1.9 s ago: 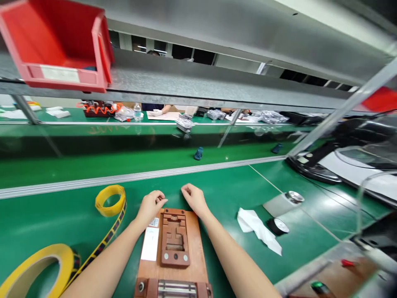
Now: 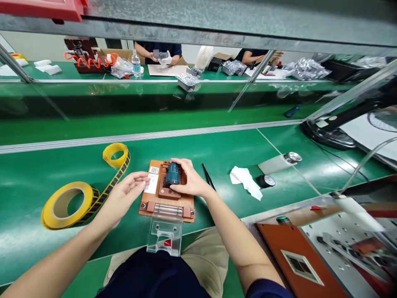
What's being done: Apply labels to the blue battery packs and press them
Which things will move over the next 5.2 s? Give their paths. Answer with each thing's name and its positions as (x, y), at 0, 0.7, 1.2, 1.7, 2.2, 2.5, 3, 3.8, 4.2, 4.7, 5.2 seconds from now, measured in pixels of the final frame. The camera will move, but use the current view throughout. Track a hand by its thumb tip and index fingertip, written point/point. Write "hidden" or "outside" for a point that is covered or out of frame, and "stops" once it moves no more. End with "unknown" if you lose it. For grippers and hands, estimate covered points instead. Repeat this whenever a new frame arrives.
black tweezers: (208, 177) (212, 183) (213, 181) (220, 165) (152, 167) (151, 169) (199, 159) (201, 163) stops
yellow label roll strip with curled end: (117, 160) (117, 160) (117, 173) (109, 177) (115, 195) (117, 196) (112, 181) (108, 180) stops
clear hinged jig cover: (165, 234) (171, 193) stops
small dark Bosch label: hidden hidden hidden hidden (117, 185) (117, 187) (170, 175) (172, 180) stops
left hand: (146, 181)/(148, 175) (151, 191)/(162, 182) (138, 156)/(137, 152) (116, 160)/(113, 156) (109, 187)/(108, 188) (112, 186)/(113, 188) (127, 164)/(117, 158) (168, 214)/(172, 198) (168, 213)/(172, 197) (169, 211)/(173, 195) (173, 214)/(177, 187)
right hand: (172, 186)/(170, 160) (209, 188)/(214, 180) (218, 191)/(216, 188) (209, 174)/(207, 170) (135, 174)/(137, 170) (135, 176)/(137, 173) (183, 165)/(185, 165) (186, 169)/(187, 170) stops

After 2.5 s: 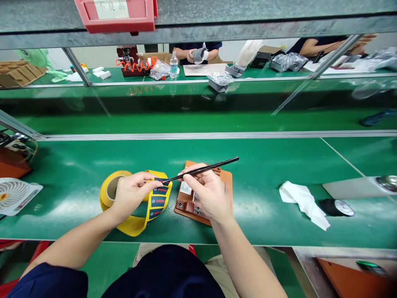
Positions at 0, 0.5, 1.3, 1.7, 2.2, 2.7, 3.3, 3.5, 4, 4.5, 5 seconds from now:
black tweezers: (202, 170) (262, 166) (257, 169) (257, 170) (255, 169) (254, 171) (259, 185) (254, 191) (267, 199) stops
yellow label roll strip with curled end: (159, 190) (150, 175) stops
clear hinged jig cover: (200, 205) (200, 205) (200, 205) (200, 205) (200, 205) (200, 205) (210, 209) (202, 250) (203, 244) (205, 243) (200, 242)
small dark Bosch label: (161, 181) (212, 179) (212, 184) (212, 184) (212, 184) (211, 185) (211, 185) (211, 185) (211, 185) (209, 184) (215, 182)
left hand: (159, 181)/(157, 182) (165, 161)/(155, 154) (207, 219)/(213, 203) (207, 218)/(213, 203) (209, 216)/(214, 200) (211, 220)/(218, 193) (214, 217)/(221, 201) (206, 267)/(210, 266) (203, 256)/(212, 250) (203, 252)/(212, 251) (205, 190)/(208, 177)
right hand: (185, 174)/(185, 172) (232, 171)/(231, 171) (232, 176)/(231, 176) (231, 176)/(232, 176) (231, 175)/(232, 176) (231, 176)/(231, 176) (253, 195)/(253, 190) (253, 201)/(256, 192) (220, 193)/(210, 186) (217, 187)/(207, 181) (206, 191)/(217, 181)

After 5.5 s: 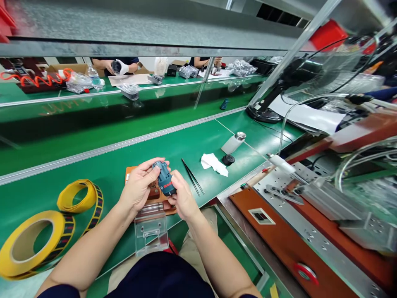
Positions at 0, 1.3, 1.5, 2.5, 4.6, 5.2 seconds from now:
blue battery pack: (164, 178) (189, 182) (217, 187) outside hidden hidden
blue battery pack: hidden hidden hidden outside (43, 149) (45, 147)
small dark Bosch label: (166, 183) (192, 189) (222, 195) hidden hidden hidden
left hand: (163, 166)/(163, 160) (192, 188)/(189, 175) (225, 198)/(218, 183) outside (61, 147)/(57, 147) (60, 152)/(47, 146)
right hand: (169, 175)/(167, 183) (186, 198)/(193, 176) (210, 202)/(221, 182) outside unknown

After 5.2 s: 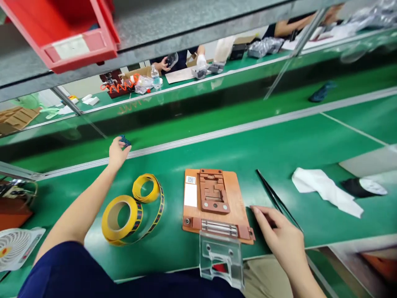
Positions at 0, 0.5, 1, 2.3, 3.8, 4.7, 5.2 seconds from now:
yellow label roll strip with curled end: (147, 192) (150, 183) (155, 184) (153, 176) stops
left hand: (133, 147)/(125, 141) (154, 181)/(159, 165) (170, 175)/(167, 159) (204, 158)/(205, 161) (204, 155)/(198, 155) stops
right hand: (255, 210)/(251, 210) (261, 213)/(252, 213) (276, 215)/(262, 213) (229, 157)/(225, 158) stops

